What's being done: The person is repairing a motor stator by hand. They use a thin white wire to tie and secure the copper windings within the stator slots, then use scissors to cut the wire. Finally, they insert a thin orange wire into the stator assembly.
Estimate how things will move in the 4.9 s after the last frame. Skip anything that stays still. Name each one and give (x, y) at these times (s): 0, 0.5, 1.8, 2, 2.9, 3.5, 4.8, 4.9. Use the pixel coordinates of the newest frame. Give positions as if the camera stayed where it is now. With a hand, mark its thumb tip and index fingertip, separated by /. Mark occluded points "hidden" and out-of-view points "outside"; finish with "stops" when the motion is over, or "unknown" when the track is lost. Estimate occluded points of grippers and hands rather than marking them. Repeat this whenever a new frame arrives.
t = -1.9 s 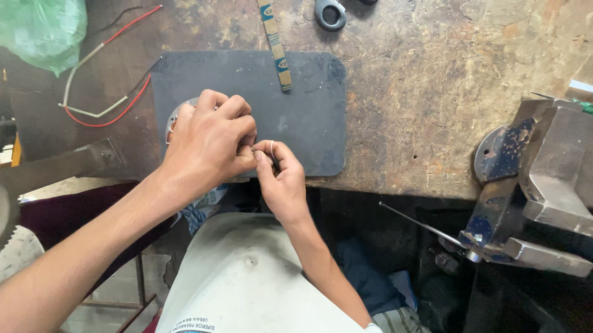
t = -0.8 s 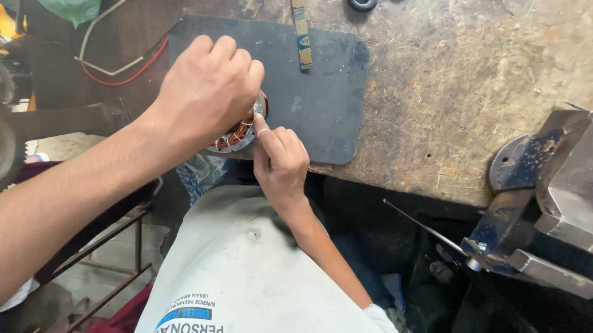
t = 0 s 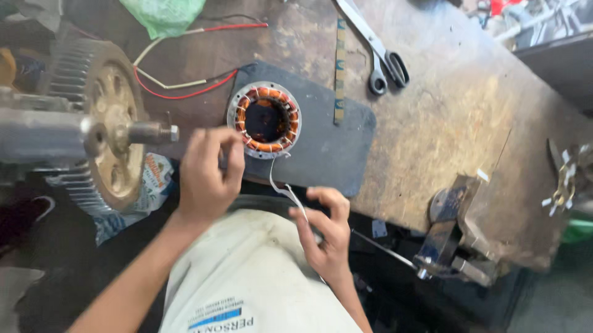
motor stator with copper windings: (264, 120) (264, 120) (264, 120) (264, 120) (264, 120) (264, 120) (237, 81) (243, 82)
black-handled scissors: (375, 46) (375, 46) (428, 100) (379, 169) (404, 116) (431, 95) (422, 90) (422, 90)
thin white tying wire: (288, 191) (360, 182) (323, 175) (327, 171) (338, 171) (364, 107) stops
hacksaw blade with blue markings: (340, 65) (340, 65) (340, 65) (340, 65) (340, 65) outside (337, 15) (337, 15)
left hand: (242, 145)/(240, 136) (257, 157)/(250, 155) (281, 156)/(276, 154) (287, 154)/(284, 152) (402, 172)/(398, 166) (355, 103)/(351, 64) (210, 94)/(186, 68) (228, 97)/(196, 63)
right hand: (292, 221)/(288, 211) (279, 158)/(289, 145) (446, 153)/(421, 128) (420, 200)/(381, 179) (427, 159)/(403, 109) (442, 104)/(440, 86) outside (264, 13)/(259, 33)

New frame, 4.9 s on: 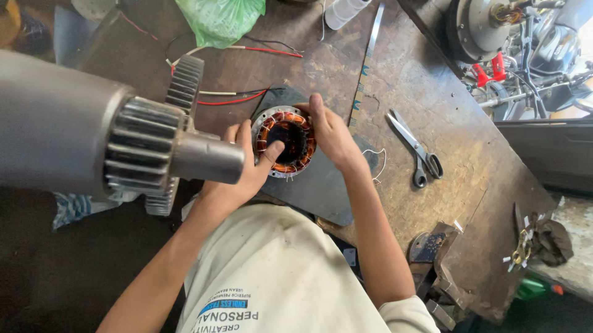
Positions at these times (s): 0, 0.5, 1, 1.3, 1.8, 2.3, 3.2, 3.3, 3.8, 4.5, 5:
motor stator with copper windings: (284, 142) (311, 148) (323, 140) (324, 142) (325, 145) (325, 145) (337, 156) (333, 153) (325, 148) (327, 144) (326, 153)
left hand: (271, 154)/(245, 123) (271, 162)/(283, 130) (280, 165)/(294, 130) (296, 165)/(307, 152) (301, 166)/(302, 160) (309, 177)/(311, 166) (330, 183)/(330, 155) (325, 186)/(328, 166) (319, 175)/(322, 163) (320, 179)/(320, 171) (311, 177)/(298, 156)
right hand: (317, 97)/(300, 101) (318, 178)/(343, 152) (324, 185)/(333, 174) (307, 180)/(321, 160) (306, 178)/(318, 164) (309, 180)/(317, 168) (336, 194)/(347, 167) (336, 185)/(340, 159) (330, 176)/(328, 162) (328, 183)/(327, 166) (356, 153)/(351, 136)

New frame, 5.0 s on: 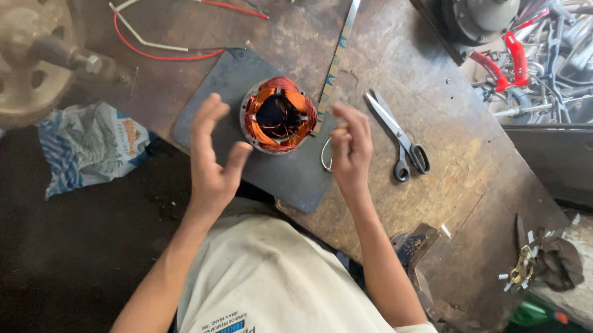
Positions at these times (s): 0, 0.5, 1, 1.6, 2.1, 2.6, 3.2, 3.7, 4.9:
motor stator with copper windings: (278, 115) (284, 123) (275, 119) (275, 125) (270, 121) (270, 120) (261, 113) (259, 107) (279, 111)
left hand: (256, 142)/(243, 115) (289, 164)/(286, 135) (278, 158)/(280, 143) (276, 169)/(274, 161) (274, 166)/(272, 156) (255, 158)/(243, 139) (272, 153)/(268, 125) (270, 145)/(266, 130) (263, 98)/(254, 67)
right hand: (324, 126)/(319, 104) (302, 167)/(305, 131) (299, 156)/(289, 137) (289, 166)/(286, 155) (285, 162)/(281, 153) (307, 129)/(298, 114) (289, 154)/(283, 119) (285, 143)/(276, 126) (292, 101)/(298, 73)

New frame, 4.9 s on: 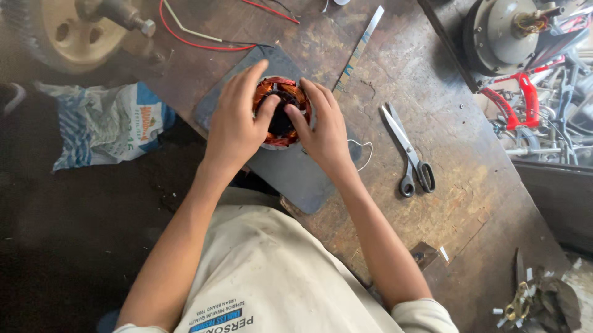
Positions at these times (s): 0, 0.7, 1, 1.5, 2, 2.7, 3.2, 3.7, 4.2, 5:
motor stator with copper windings: (281, 113) (292, 107) (284, 120) (290, 113) (286, 118) (281, 127) (287, 118) (278, 111) (289, 121) (287, 123)
left hand: (269, 100)/(264, 71) (284, 93)/(284, 88) (273, 113)/(271, 90) (277, 102)/(284, 78) (282, 98)/(282, 94) (274, 113)/(278, 88) (279, 106)/(282, 90) (259, 92)/(254, 69) (279, 112)/(273, 87) (274, 107)/(276, 89)
right hand: (296, 108)/(304, 84) (299, 98)/(300, 88) (295, 112)/(306, 91) (294, 100)/(301, 78) (291, 99)/(297, 91) (302, 131)/(319, 108) (293, 109)/(291, 91) (302, 103)/(307, 87) (290, 113)/(297, 85) (296, 107)/(302, 96)

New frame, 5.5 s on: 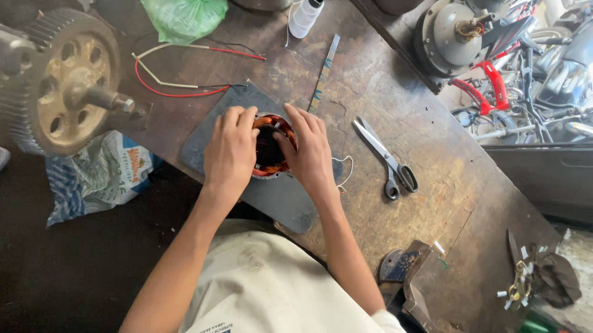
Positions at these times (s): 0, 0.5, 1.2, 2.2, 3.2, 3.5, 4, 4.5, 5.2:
motor stator with copper windings: (269, 145) (261, 139) (271, 135) (260, 138) (262, 140) (255, 140) (254, 113) stops
thin orange copper wire: hidden hidden hidden (199, 164) (251, 133) (257, 228) (262, 134) (211, 151) (169, 156)
left hand: (257, 132)/(255, 111) (253, 121)/(253, 106) (274, 149)/(274, 149) (145, 173)/(131, 142) (193, 177)/(197, 163) (218, 140)/(216, 120) (244, 169)/(242, 157) (176, 208)/(190, 179) (206, 97)/(213, 68)
right hand: (276, 134)/(288, 107) (272, 125)/(277, 107) (310, 164)/(306, 155) (252, 94)/(244, 91) (279, 141)/(295, 123) (257, 123)/(244, 101) (289, 169)/(280, 153) (503, 263)/(517, 248) (277, 123)/(275, 113)

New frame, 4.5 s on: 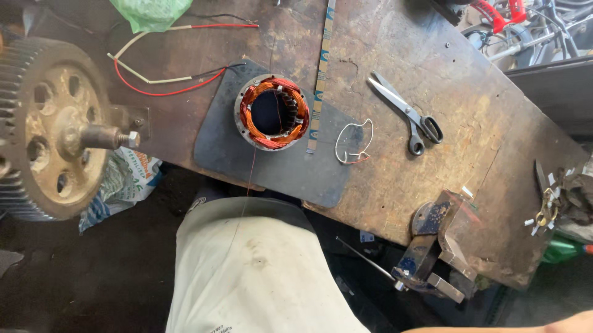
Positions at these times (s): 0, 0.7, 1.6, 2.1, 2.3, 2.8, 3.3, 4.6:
motor stator with copper windings: (271, 113) (271, 113) (269, 112) (261, 120) (261, 120) (264, 120) (269, 134) (275, 134)
hacksaw blade with blue markings: (322, 69) (322, 69) (322, 69) (321, 76) (324, 71) (343, 93) (315, 93) (275, 74)
thin orange copper wire: (248, 190) (229, 246) (328, 132) (319, 101) stops
left hand: (222, 244)/(229, 213) (241, 150)/(250, 128) (250, 156)/(265, 135) (179, 279)/(187, 253) (131, 291)/(141, 263) (254, 94)/(248, 68) (272, 84)/(264, 76) (257, 104)/(252, 88)
right hand: (568, 260)/(590, 251) (298, 122)/(295, 111) (347, 160)/(347, 151) (314, 63)/(331, 49) (320, 62)/(330, 47) (332, 99)/(329, 80) (301, 106)/(295, 90) (302, 110)/(292, 98)

